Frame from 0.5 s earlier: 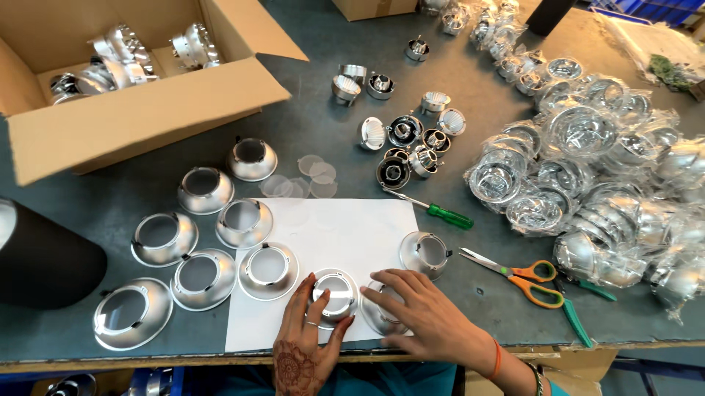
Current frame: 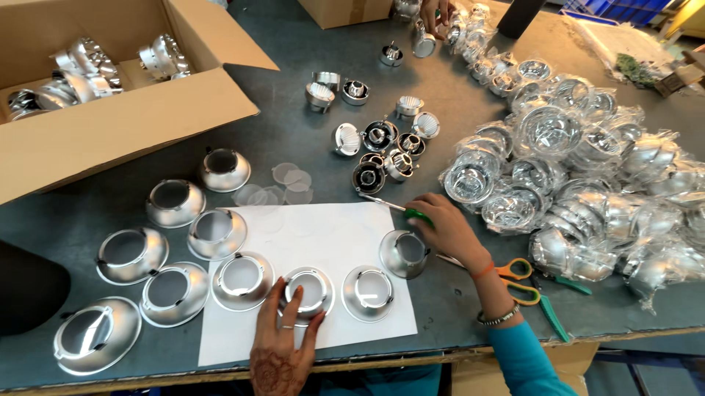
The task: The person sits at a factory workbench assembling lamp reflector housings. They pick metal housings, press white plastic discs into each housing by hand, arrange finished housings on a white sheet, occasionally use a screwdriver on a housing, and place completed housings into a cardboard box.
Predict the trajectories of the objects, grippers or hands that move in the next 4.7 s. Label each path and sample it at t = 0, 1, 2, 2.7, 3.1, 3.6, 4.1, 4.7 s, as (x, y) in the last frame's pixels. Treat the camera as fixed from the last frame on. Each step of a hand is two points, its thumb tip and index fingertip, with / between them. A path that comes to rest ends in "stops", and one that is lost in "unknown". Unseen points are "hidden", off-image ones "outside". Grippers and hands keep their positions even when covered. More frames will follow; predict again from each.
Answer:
green-handled screwdriver: (408, 211) (448, 193) (408, 207) (409, 213) (394, 219) stops
small black and chrome reflector insert: (369, 178) (369, 178) (366, 176) (373, 234) (373, 246) (394, 248) (385, 234) (379, 230)
silver reflector housing with plastic disc: (404, 253) (404, 253) (404, 253) (404, 253) (392, 256) (393, 254) (383, 238) (382, 235)
left hand: (319, 317)/(298, 287) (400, 292)/(385, 258) (366, 202)/(351, 162) (377, 258)/(348, 218) (383, 270)/(347, 227) (395, 277)/(373, 227) (385, 263)/(364, 212) (368, 262)/(380, 215)
right hand: (411, 222)/(406, 205) (450, 180)/(441, 182) (400, 221)/(396, 216) (395, 230)/(392, 227) (377, 244)/(379, 234) (385, 237)/(386, 231) (385, 228)/(384, 229) (387, 233)/(377, 215)

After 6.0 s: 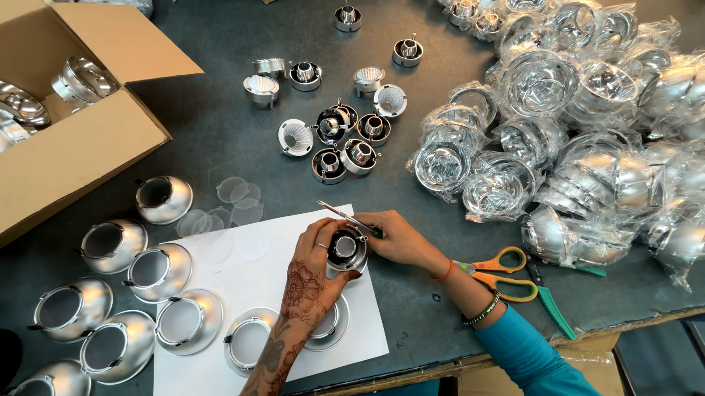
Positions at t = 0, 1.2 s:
green-handled screwdriver: (358, 222) (426, 175)
right hand: (364, 237)/(345, 219) (419, 162)/(416, 199)

